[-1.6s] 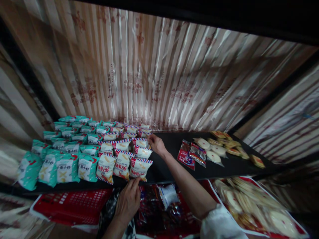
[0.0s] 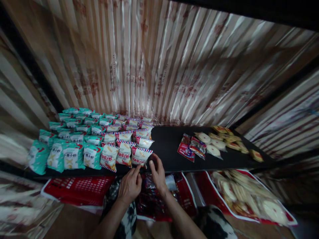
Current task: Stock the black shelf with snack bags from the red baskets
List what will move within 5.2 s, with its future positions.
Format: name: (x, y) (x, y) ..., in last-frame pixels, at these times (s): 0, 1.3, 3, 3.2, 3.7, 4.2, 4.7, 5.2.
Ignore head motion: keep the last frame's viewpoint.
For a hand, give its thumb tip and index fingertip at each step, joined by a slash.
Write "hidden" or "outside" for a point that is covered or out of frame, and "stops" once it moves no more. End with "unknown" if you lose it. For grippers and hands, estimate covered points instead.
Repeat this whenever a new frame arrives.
white snack bag with striped edges: (125, 153) (125, 153) hidden (127, 161) (129, 160) (129, 159) (126, 160) (127, 157)
left hand: (138, 175)/(142, 165) (150, 197)/(155, 198) (113, 182)/(112, 173) (107, 178)/(107, 168) (109, 163)/(111, 150) (109, 158)/(112, 148) stops
right hand: (151, 161)/(152, 154) (167, 188)/(164, 180) unknown

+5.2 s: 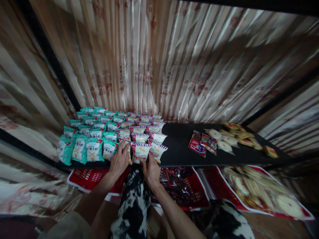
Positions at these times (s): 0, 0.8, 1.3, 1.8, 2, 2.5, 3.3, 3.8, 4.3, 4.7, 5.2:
left hand: (127, 152)/(129, 144) (126, 153)/(128, 145) (128, 159)/(133, 151) (140, 167)/(146, 157) (140, 166)/(145, 157) (141, 166)/(145, 156) (144, 165)/(147, 154) (145, 160)/(146, 153) stops
right hand: (143, 160)/(147, 152) (143, 158)/(147, 151) (142, 159)/(147, 151) (144, 161)/(146, 151) (149, 167)/(149, 161) (159, 156)/(161, 151) (162, 156)/(162, 150) (160, 155)/(161, 148) (156, 126)/(152, 123) (131, 126)/(129, 125) (133, 126)/(129, 122)

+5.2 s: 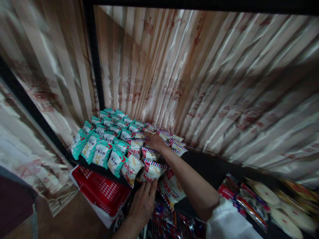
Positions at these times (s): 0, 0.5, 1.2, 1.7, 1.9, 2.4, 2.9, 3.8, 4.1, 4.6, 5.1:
white snack bag with striped edges: (172, 189) (172, 189) (172, 189) (172, 189) (172, 189) (178, 190) (179, 190) (180, 191) (180, 190) (175, 196) (175, 196)
left hand: (150, 191)/(156, 180) (149, 191)/(156, 179) (150, 190)/(156, 177) (152, 191)/(157, 179) (152, 192)/(158, 181) (149, 193)/(157, 180) (149, 192)/(159, 180) (139, 189)/(139, 175) (124, 189)/(123, 178) (125, 186)/(129, 179) (128, 183)/(131, 176)
right hand: (147, 141)/(144, 135) (146, 139)/(143, 138) (145, 138)/(144, 133) (186, 152)/(186, 144) (202, 190)/(208, 181) (176, 196)/(178, 192) (177, 197)/(179, 192) (175, 199)/(178, 189) (180, 201)/(183, 191) (138, 198)/(137, 183) (132, 184)/(132, 171)

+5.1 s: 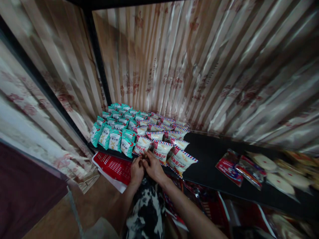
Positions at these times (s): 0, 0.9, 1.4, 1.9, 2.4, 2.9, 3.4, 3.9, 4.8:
left hand: (141, 161)/(143, 156) (129, 152)/(127, 147) (130, 150)/(128, 146) (130, 149)/(128, 144) (130, 150)/(128, 145) (130, 150)/(129, 144) (131, 149)/(130, 144) (134, 151)/(130, 143) unknown
right hand: (144, 160)/(143, 151) (160, 172)/(157, 169) (165, 176)/(161, 175) (163, 178)/(158, 177) (147, 133)/(141, 133) (141, 127)/(139, 125) (143, 127)/(142, 126) stops

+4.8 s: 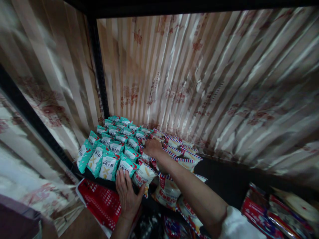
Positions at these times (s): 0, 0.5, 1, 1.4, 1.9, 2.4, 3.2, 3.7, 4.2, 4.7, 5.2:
right hand: (144, 149)/(146, 147) (144, 140)/(143, 139) (144, 140)/(146, 138) (139, 143)/(139, 144) (153, 139)/(149, 141) (177, 145)/(173, 145) (230, 233)/(224, 213) (189, 173)/(182, 170) (167, 166)/(164, 162) (165, 165)/(162, 163) (166, 165)/(166, 166)

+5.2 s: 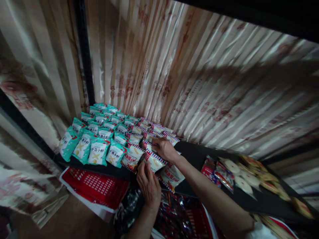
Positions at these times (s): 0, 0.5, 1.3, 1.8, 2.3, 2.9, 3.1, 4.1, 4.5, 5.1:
white snack bag with striped edges: (172, 177) (172, 177) (172, 177) (172, 177) (172, 177) (177, 176) (176, 176) (179, 177) (178, 174) (175, 172)
left hand: (151, 174)/(148, 161) (153, 173)/(147, 162) (152, 172)/(146, 161) (153, 171)/(147, 161) (155, 171)/(147, 161) (171, 191)/(176, 181) (174, 196)/(180, 187) (166, 184)/(168, 176) (178, 191)/(184, 182) (173, 188)/(179, 180)
right hand: (153, 146)/(153, 147) (153, 135)/(151, 133) (160, 131)/(159, 130) (158, 130)/(160, 127) (156, 153)/(151, 148) (195, 162)/(191, 159) (194, 160)/(190, 157) (179, 143)/(173, 141) (169, 143)/(165, 142) (177, 145)/(173, 144)

